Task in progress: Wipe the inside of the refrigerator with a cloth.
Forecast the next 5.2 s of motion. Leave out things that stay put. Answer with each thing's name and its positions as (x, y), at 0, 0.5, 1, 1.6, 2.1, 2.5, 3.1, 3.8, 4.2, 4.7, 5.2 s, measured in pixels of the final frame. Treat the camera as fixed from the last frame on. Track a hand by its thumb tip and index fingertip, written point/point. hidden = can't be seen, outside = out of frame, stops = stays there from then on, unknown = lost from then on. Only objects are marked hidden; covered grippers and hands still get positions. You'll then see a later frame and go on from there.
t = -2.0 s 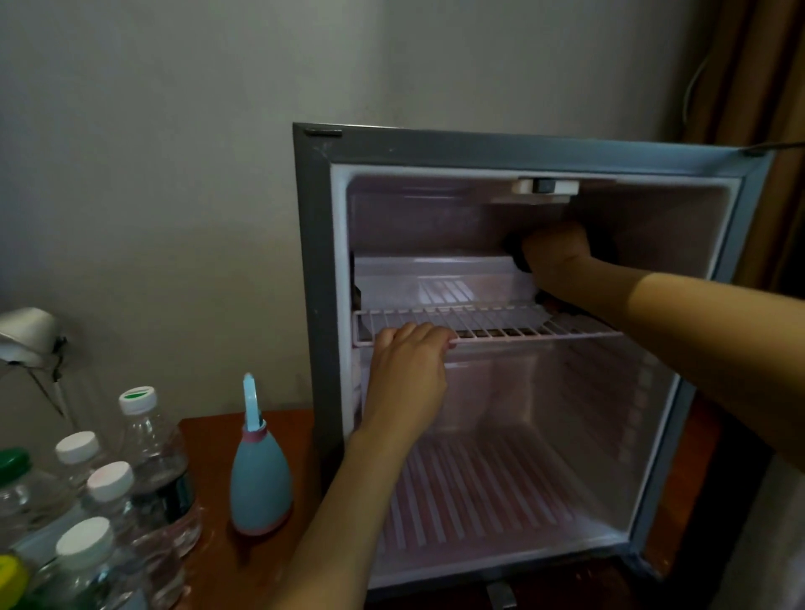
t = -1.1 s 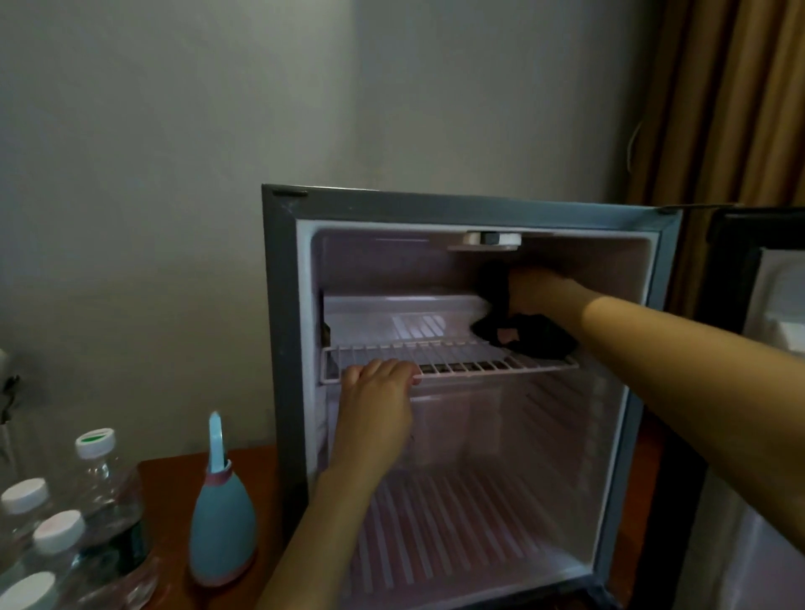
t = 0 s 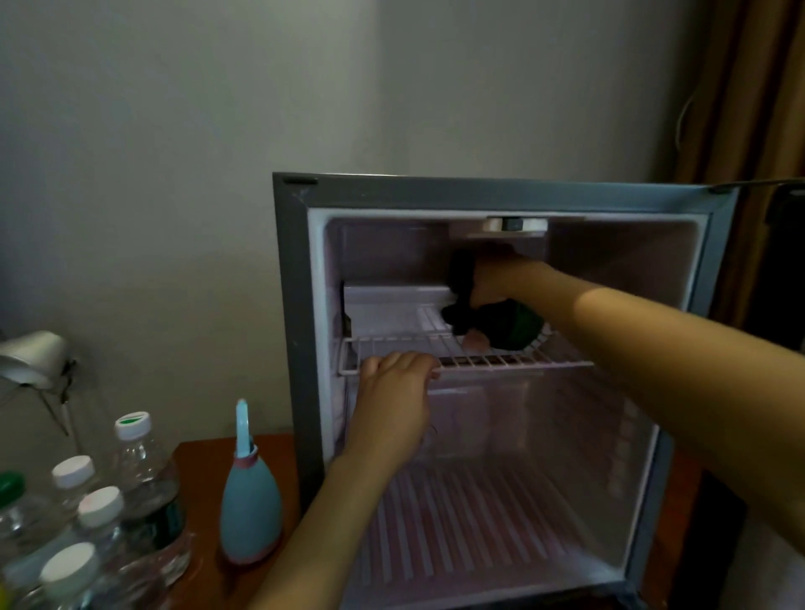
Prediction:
dark green cloth: (496, 308) (526, 301) (532, 253) (398, 250) (407, 253) (435, 248) (406, 246) (520, 255) (396, 251) (523, 257) (486, 302)
left hand: (420, 395)/(438, 374) (419, 375)/(438, 364) (421, 377)/(439, 361) (417, 382)/(437, 375) (419, 388)/(439, 376) (417, 387)/(437, 376) (417, 390)/(437, 379) (415, 391)/(434, 377) (412, 404)/(431, 385) (415, 391)/(435, 381) (415, 385)/(435, 376)
right hand: (461, 305)/(464, 276) (535, 267)/(538, 270) (556, 244)/(576, 261) (395, 245)/(451, 242) (415, 284)/(368, 242) (428, 263)/(397, 235) (382, 261)/(371, 231) (485, 266)/(496, 224) (380, 263)/(366, 236) (513, 265)/(497, 238) (495, 313)/(487, 274)

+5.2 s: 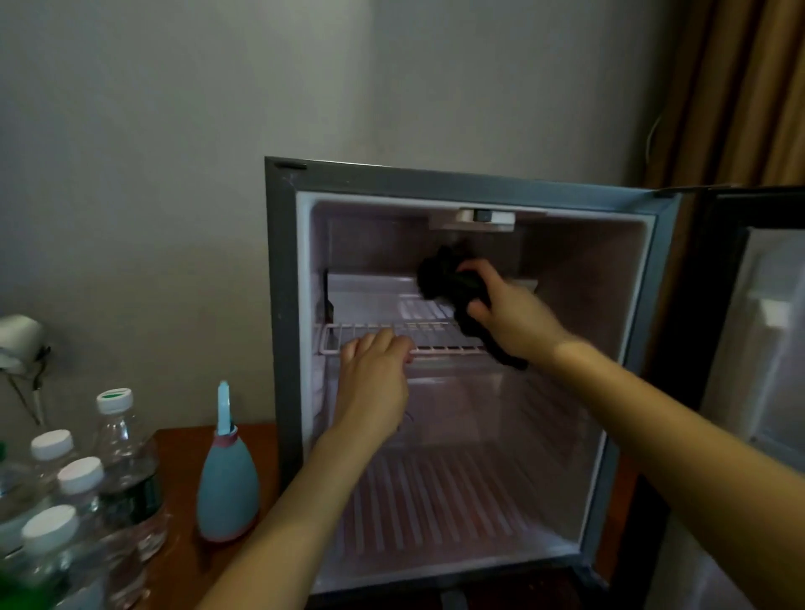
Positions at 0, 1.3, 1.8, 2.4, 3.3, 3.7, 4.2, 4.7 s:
dark green cloth: (460, 292) (368, 243) (372, 248) (375, 269) (377, 265) (374, 246) (366, 241) (385, 281)
left hand: (392, 368)/(411, 359) (389, 379)/(411, 366) (386, 391)/(409, 365) (393, 360)/(408, 341) (375, 402)/(401, 381) (387, 388)/(407, 365) (385, 385)/(408, 367) (391, 361)/(400, 345)
right hand: (468, 301)/(462, 265) (391, 224)/(383, 224) (393, 241)/(391, 237) (418, 276)/(397, 251) (433, 234)/(381, 236) (376, 245)/(382, 238) (370, 215)/(358, 213) (402, 269)/(377, 263)

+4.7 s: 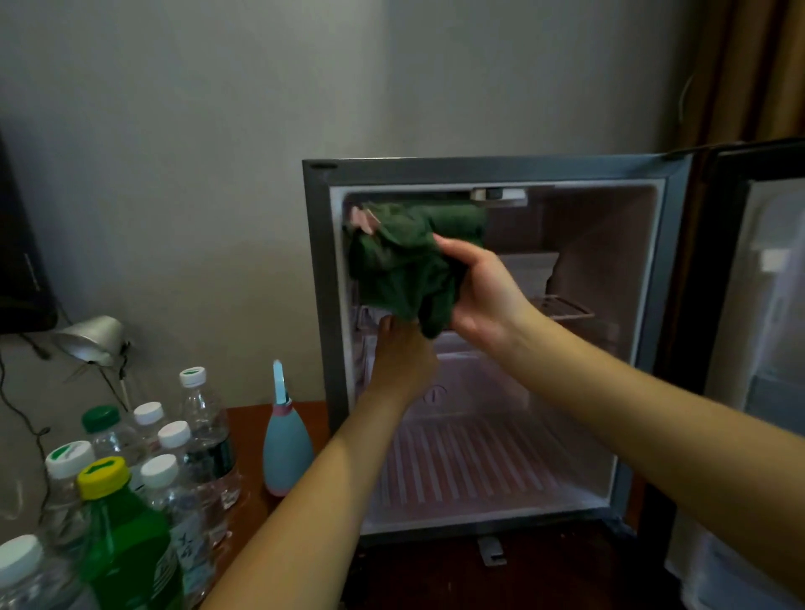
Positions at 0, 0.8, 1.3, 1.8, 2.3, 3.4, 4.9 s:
dark green cloth: (410, 258) (456, 229) (472, 239) (514, 229) (542, 233) (510, 299) (559, 242)
left hand: (422, 334)/(429, 320) (427, 348)/(441, 328) (423, 337)/(441, 325) (421, 340)/(439, 332) (424, 334)/(439, 324) (501, 270)/(516, 278) (567, 232)/(547, 214)
right hand: (424, 247)/(402, 242) (471, 220)/(468, 212) (489, 240)/(479, 229) (542, 207)/(520, 202) (568, 228)/(556, 216) (526, 267)/(528, 253) (514, 351)/(523, 326)

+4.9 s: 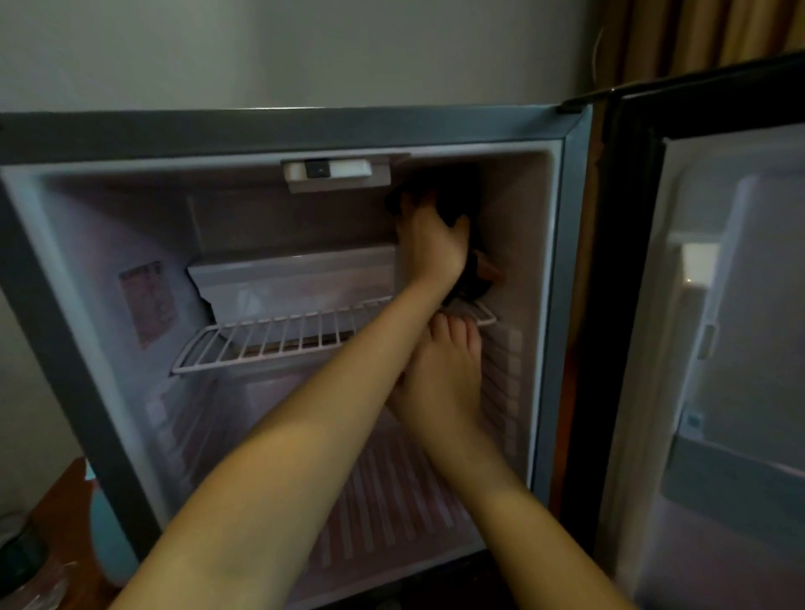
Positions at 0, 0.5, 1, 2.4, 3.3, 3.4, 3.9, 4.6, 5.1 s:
dark green cloth: (453, 226) (476, 241) (426, 245) (360, 324) (324, 232) (333, 223) (378, 223) (240, 252) (235, 230)
left hand: (460, 214)/(438, 192) (497, 223)/(464, 189) (409, 225)/(397, 219) (343, 305)/(374, 307) (353, 229)/(347, 212) (368, 226)/(382, 195) (393, 225)/(427, 205) (224, 215)/(232, 208) (175, 190)/(226, 167)
right hand: (398, 375)/(414, 337) (395, 347)/(419, 304) (396, 367)/(412, 323) (410, 388)/(421, 330) (388, 378)/(415, 323) (390, 381)/(416, 323) (409, 386)/(416, 331) (400, 374)/(413, 315) (402, 381)/(413, 320)

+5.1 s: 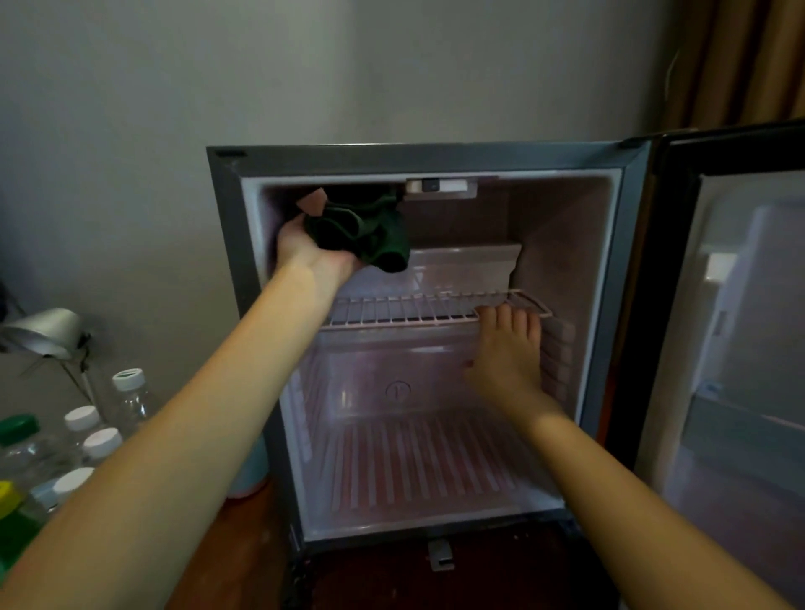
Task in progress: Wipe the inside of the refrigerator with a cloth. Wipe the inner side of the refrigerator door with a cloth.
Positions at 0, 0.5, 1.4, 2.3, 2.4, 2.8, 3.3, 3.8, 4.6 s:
dark green cloth: (357, 226) (338, 251) outside outside outside outside outside outside outside
left hand: (324, 195)/(357, 179) (326, 228)/(335, 214) outside/(701, 459) outside outside (755, 347)/(681, 362) (771, 331)/(705, 373) (767, 339)/(713, 375) (753, 341)/(701, 380)
right hand: (467, 359)/(480, 309) (472, 363)/(482, 297) outside outside outside outside outside (791, 423)/(804, 416) outside/(798, 437)

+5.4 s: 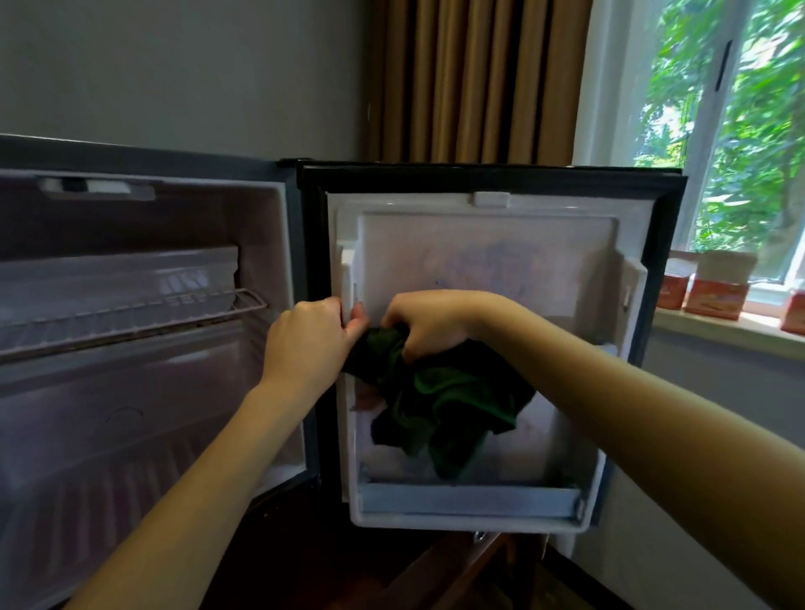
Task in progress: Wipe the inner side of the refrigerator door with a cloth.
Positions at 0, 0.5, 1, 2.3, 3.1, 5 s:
dark green cloth: (443, 392) (567, 405) (438, 394) (515, 416) (588, 244) (592, 290)
left hand: (360, 299)/(336, 326) (356, 299)/(337, 329) (356, 300)/(332, 324) (367, 341)/(380, 314) (568, 420)/(493, 302) (426, 366)/(442, 334)
right hand: (401, 354)/(390, 356) (521, 366)/(505, 369) (404, 355)/(387, 360) (465, 373)/(462, 372) (661, 171)/(696, 103) (564, 313)/(537, 305)

